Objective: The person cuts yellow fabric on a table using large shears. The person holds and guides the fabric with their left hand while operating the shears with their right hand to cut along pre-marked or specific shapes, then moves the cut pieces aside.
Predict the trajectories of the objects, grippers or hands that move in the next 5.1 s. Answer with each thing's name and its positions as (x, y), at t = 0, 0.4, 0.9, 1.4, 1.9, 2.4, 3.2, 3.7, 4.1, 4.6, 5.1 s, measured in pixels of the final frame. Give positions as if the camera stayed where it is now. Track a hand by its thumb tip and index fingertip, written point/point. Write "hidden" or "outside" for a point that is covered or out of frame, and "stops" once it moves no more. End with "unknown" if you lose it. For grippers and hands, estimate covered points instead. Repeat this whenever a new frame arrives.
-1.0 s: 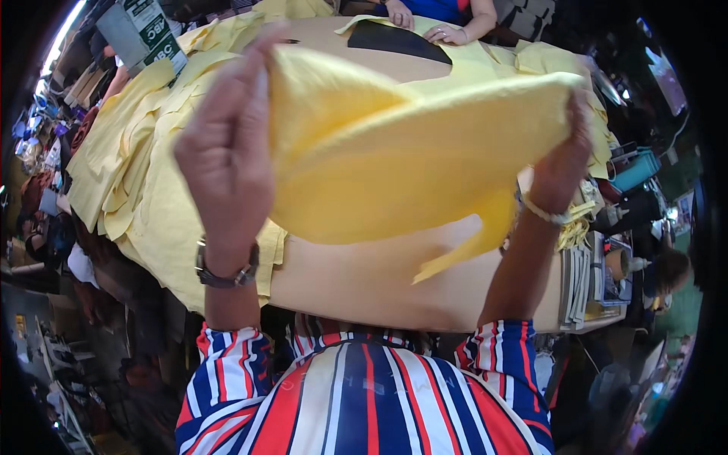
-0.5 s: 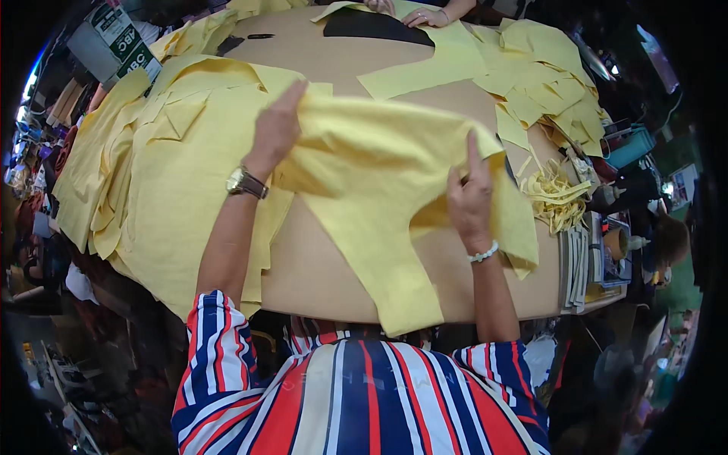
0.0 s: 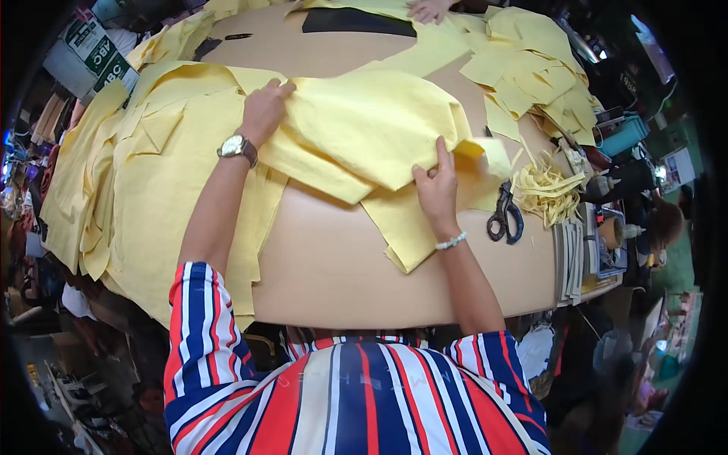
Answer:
yellow fabric piece with two long strips: (370, 136) (352, 111) (346, 107) (315, 122) (301, 135) (304, 158) (308, 161) (307, 166) stops
large black shears: (503, 191) (503, 191) (503, 191) (505, 194) (518, 213) (446, 302) (420, 321) (420, 317) (422, 319) (420, 315) (413, 306)
left hand: (277, 96)/(297, 74) (296, 59)/(298, 49) (329, 71)/(333, 50) (316, 239)/(295, 232) (325, 256)/(320, 242) (375, 302)/(378, 279) (384, 300)/(392, 283) (383, 301)/(393, 286) stops
right hand: (423, 166)/(445, 136) (404, 209)/(412, 171) (434, 200)/(446, 177) (509, 238)/(515, 225) (513, 225)/(516, 226) (449, 341)/(462, 345) (425, 369)/(442, 369) (424, 363)/(442, 364) (428, 364)/(442, 368) (426, 361)/(443, 362) (420, 352)/(437, 355)

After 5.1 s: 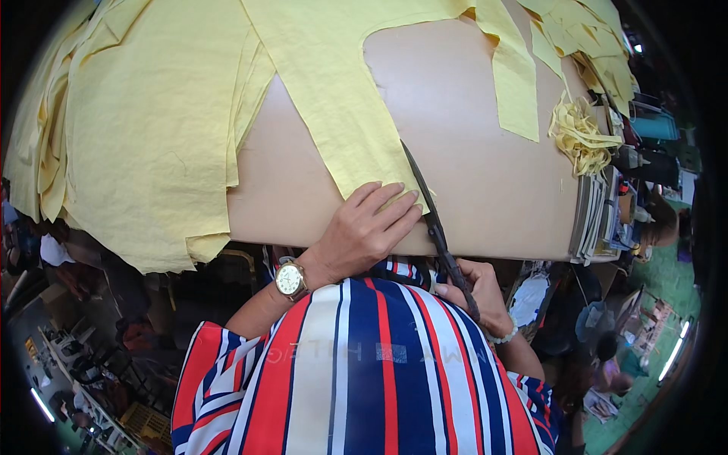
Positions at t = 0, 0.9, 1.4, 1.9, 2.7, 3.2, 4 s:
yellow fabric piece with two long strips: (318, 36) (317, 42) (315, 47) (314, 48) (318, 50) (317, 56) (318, 60)
large black shears: (436, 230) (435, 221) (435, 221) (436, 223) (433, 208) (432, 212) (426, 197)
left hand: (401, 226)/(412, 207) (402, 232)/(416, 213) (403, 233)/(417, 215) (402, 237)/(418, 219) (386, 250)/(418, 209) (383, 251)/(414, 212) (382, 264)/(416, 234)
right hand: (435, 287)/(452, 292) (433, 276)/(449, 280) (432, 275)/(447, 278) (432, 275)/(453, 283) (433, 263)/(450, 270) (436, 266)/(453, 273) (433, 250)/(444, 258)

